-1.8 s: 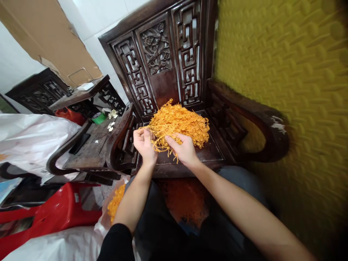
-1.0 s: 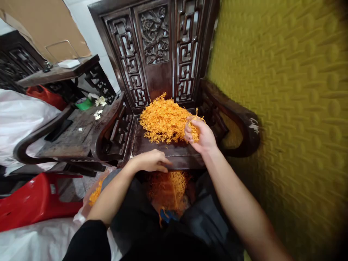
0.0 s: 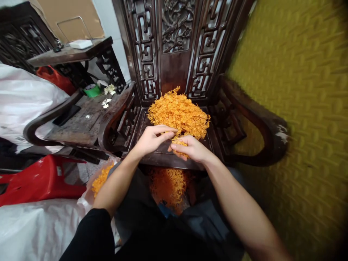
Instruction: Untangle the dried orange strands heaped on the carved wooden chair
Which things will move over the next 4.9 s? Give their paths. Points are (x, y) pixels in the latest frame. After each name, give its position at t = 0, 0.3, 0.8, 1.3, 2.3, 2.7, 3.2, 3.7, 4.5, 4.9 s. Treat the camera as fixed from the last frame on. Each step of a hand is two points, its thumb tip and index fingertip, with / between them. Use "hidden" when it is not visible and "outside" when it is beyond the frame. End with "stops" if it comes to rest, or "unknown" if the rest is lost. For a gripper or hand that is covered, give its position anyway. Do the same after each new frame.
heap of orange strands: (178, 115) (178, 115) (178, 115) (178, 115) (178, 115) (178, 115) (178, 115) (176, 116) (182, 119) (194, 105)
handful of orange florets: (180, 146) (180, 147) (177, 145) (197, 134) hidden hidden hidden hidden hidden hidden
left hand: (173, 135)/(175, 134) (176, 143)/(182, 140) (162, 127)/(167, 126) (178, 182)/(182, 161) (146, 139)/(141, 148) (114, 181)/(113, 180) (117, 183)/(113, 179) (123, 173)/(123, 177) (168, 100)/(167, 96) (168, 90)/(165, 94)
right hand: (171, 147)/(172, 154) (168, 147)/(173, 156) (167, 146)/(172, 154) (206, 115)/(194, 129) (178, 125)/(158, 128) unknown

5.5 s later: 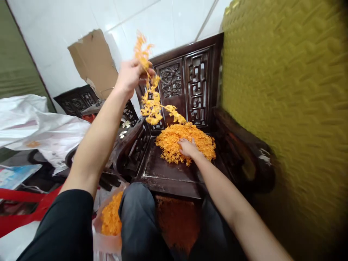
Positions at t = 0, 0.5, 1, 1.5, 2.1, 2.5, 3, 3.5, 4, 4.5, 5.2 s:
long branching orange strand: (151, 94) (168, 163) (165, 168) (156, 178) (156, 173) (156, 169) (169, 173) (177, 168) (174, 166) (168, 163) (171, 162)
left hand: (134, 58)/(145, 71) (176, 148)/(174, 157) (181, 157)/(176, 168) (175, 158)/(167, 167) (170, 155)/(164, 164) (163, 146)/(158, 157) (178, 149)/(174, 160) (179, 145)/(174, 158) (174, 138)/(173, 149) (171, 142)/(170, 152) (173, 141)/(171, 149)
right hand: (180, 149)/(177, 143) (170, 138)/(174, 124) (175, 136)/(179, 143) (203, 124)/(204, 135) (172, 138)/(175, 143) (179, 139)/(180, 137) (182, 135)/(180, 145) (216, 123)/(210, 135) (182, 136)/(180, 142) (198, 134)/(195, 133) (173, 140)/(177, 139)

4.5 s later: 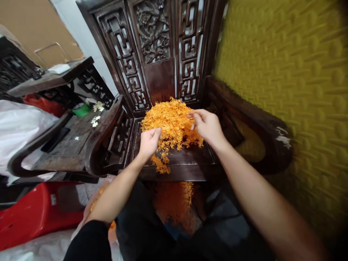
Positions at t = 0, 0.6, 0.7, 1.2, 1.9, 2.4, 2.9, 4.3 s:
long branching orange strand: (160, 158) (163, 156) (164, 156) (154, 144) (159, 150) (160, 136) (109, 136) (157, 154)
handful of orange florets: hidden hidden hidden (177, 131) hidden hidden (198, 115) hidden
left hand: (161, 130)/(160, 142) (163, 127)/(162, 139) (163, 127)/(161, 139) (139, 118)/(142, 126) (142, 120)/(145, 129) (140, 112)/(144, 124) (110, 110)/(120, 124) (152, 119)/(150, 126)
right hand: (195, 114)/(189, 114) (164, 127)/(168, 123) (164, 128)/(166, 121) (171, 118)/(166, 115) (153, 138)/(154, 136) (166, 119)/(165, 122) (200, 100)/(197, 106) (174, 117)/(171, 121)

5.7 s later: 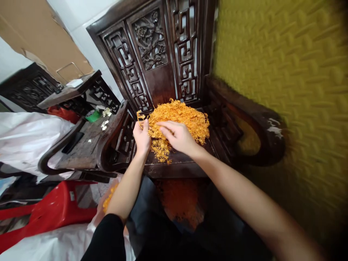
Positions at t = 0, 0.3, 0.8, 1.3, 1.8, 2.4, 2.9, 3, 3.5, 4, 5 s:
long branching orange strand: (158, 145) (161, 151) (150, 138) (137, 137) (147, 151) (148, 156) (142, 162) (145, 163) (144, 148) (134, 155) (141, 146)
handful of orange florets: hidden hidden (172, 129) (159, 138) (159, 140) (181, 126) (183, 131) (175, 137) (180, 123) (171, 132) hidden
left hand: (147, 119)/(147, 125) (153, 121)/(152, 129) (134, 118)/(134, 125) (118, 119)/(122, 127) (130, 121)/(132, 127) (151, 133)/(149, 136) (138, 131)/(144, 139) (130, 126)/(135, 135) (123, 125)/(128, 133) (122, 126)/(127, 133) (142, 131)/(142, 132)
right hand: (161, 128)/(157, 124) (155, 136)/(155, 133) (162, 126)/(164, 128) (149, 139)/(155, 145) (148, 141)/(147, 139) (175, 119)/(173, 120) (177, 125)/(174, 123) (165, 133)/(162, 132) (175, 119)/(176, 122) (159, 132)/(157, 130) (160, 121)/(159, 133)

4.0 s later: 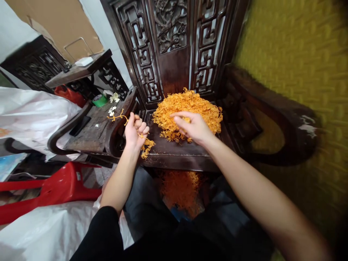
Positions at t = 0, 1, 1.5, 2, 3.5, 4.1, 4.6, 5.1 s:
long branching orange strand: (143, 142) (151, 134) (153, 134) (154, 138) (152, 133) (151, 130) (161, 129) (136, 119)
handful of orange florets: (185, 121) hidden hidden hidden (172, 133) (180, 131) (180, 126) (184, 125)
left hand: (133, 111)/(138, 119) (154, 118)/(153, 119) (156, 120)/(151, 124) (167, 128)/(163, 123) (158, 125)/(151, 127) (152, 117)/(148, 121) (167, 121)/(163, 122) (139, 110)/(136, 116)
right hand: (173, 120)/(170, 118) (176, 108)/(171, 122) (160, 126)/(161, 130) (163, 121)/(165, 127) (165, 117)/(169, 128) (170, 120)/(169, 128) (169, 119)/(173, 127) (178, 125)/(183, 134)

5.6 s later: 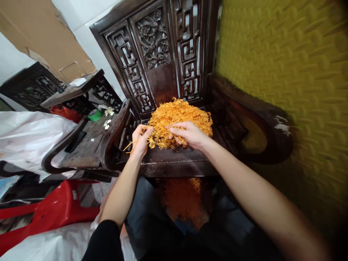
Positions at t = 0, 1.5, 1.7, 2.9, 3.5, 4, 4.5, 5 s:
long branching orange strand: (149, 137) (139, 135) (144, 148) (135, 142) (142, 145) (133, 134) (136, 137) (130, 140)
handful of orange florets: (178, 133) hidden hidden (201, 116) (170, 144) (166, 149) (164, 144) (178, 131)
left hand: (153, 128)/(150, 131) (142, 121)/(143, 125) (156, 133)/(155, 134) (153, 130)/(146, 134) (159, 129)/(153, 128) (140, 122)/(135, 123) (146, 124)/(141, 124) (148, 132)/(143, 130)
right hand: (168, 129)/(166, 131) (174, 129)/(173, 130) (183, 121)/(180, 124) (201, 104)/(198, 109) (157, 144)/(159, 147) (160, 148)/(159, 152) (156, 145)/(156, 149) (165, 132)/(164, 129)

